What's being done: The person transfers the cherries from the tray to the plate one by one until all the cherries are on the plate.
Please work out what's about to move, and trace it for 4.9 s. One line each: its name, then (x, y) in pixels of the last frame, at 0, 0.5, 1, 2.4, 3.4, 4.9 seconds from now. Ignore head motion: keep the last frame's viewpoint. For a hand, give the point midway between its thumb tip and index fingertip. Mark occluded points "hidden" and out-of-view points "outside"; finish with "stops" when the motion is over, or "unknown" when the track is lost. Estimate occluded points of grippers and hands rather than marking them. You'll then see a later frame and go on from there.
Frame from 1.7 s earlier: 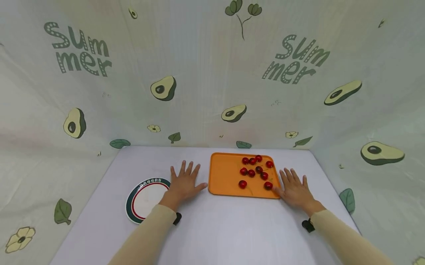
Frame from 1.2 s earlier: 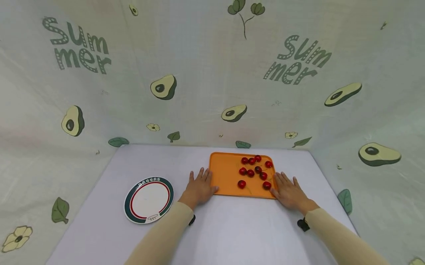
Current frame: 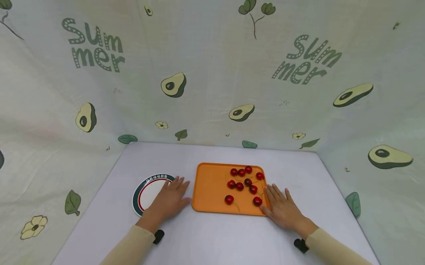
white plate with green rim: (156, 196) (157, 196) (164, 192) (169, 190) stops
red cherry: (260, 176) (260, 176) (260, 176) (260, 176) (259, 174) (240, 171)
left hand: (188, 192) (145, 186) (151, 185) (154, 186) stops

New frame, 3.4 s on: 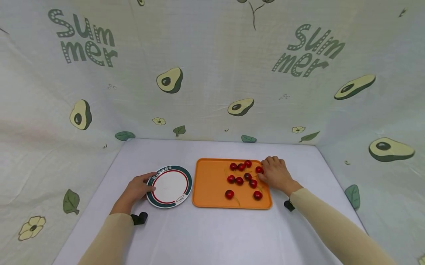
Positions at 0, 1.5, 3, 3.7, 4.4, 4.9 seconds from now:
red cherry: (259, 169) (240, 166) (179, 175) (175, 178) stops
right hand: (263, 171) (243, 168) (180, 176) (176, 178) (175, 178) (184, 177)

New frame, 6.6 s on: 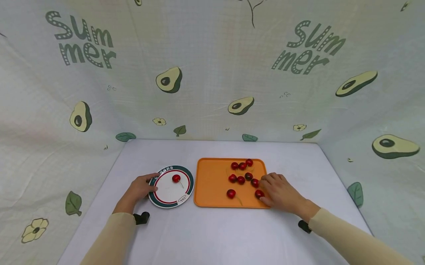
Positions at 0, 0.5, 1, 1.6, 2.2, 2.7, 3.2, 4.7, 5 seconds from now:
red cherry: (259, 194) (259, 194) (258, 191) (248, 177) (228, 170) (212, 168) (198, 171) (179, 177) (179, 178)
right hand: (262, 194) (261, 197) (260, 195) (249, 181) (231, 172) (214, 170) (199, 172) (180, 179) (179, 179)

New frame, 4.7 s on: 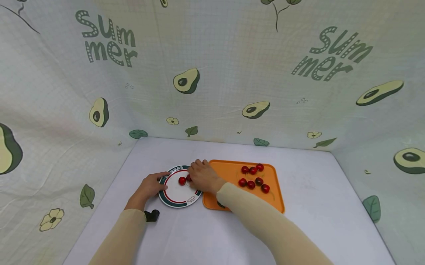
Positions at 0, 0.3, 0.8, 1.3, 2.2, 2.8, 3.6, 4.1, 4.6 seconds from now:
red cherry: (265, 188) (265, 188) (265, 188) (265, 188) (265, 188) (267, 188) (267, 186) (261, 182) (250, 178)
right hand: (190, 179) (190, 179) (197, 177) (225, 175) (270, 190) (270, 192) (271, 190) (266, 185) (254, 180)

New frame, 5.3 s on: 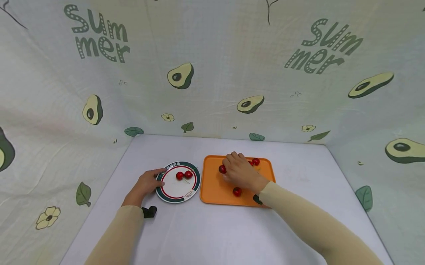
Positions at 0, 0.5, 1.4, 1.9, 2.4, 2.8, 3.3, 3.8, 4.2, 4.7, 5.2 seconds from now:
red cherry: (222, 169) (206, 170) (189, 174) stops
right hand: (227, 172) (207, 172) (192, 175) (189, 175) (187, 175) (193, 174) (222, 170) (253, 173) (260, 178) stops

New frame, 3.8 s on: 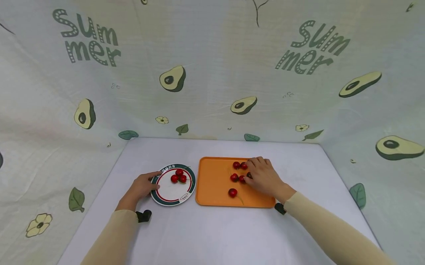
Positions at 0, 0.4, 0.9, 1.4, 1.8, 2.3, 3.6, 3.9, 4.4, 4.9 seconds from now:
dark red cherry: (250, 175) (250, 175) (250, 176) (251, 177) (253, 173) (237, 169) (188, 174) (183, 177) stops
right hand: (247, 173) (254, 178) (254, 177) (253, 180) (256, 176) (240, 171) (189, 175) (184, 177) (191, 174) (233, 174)

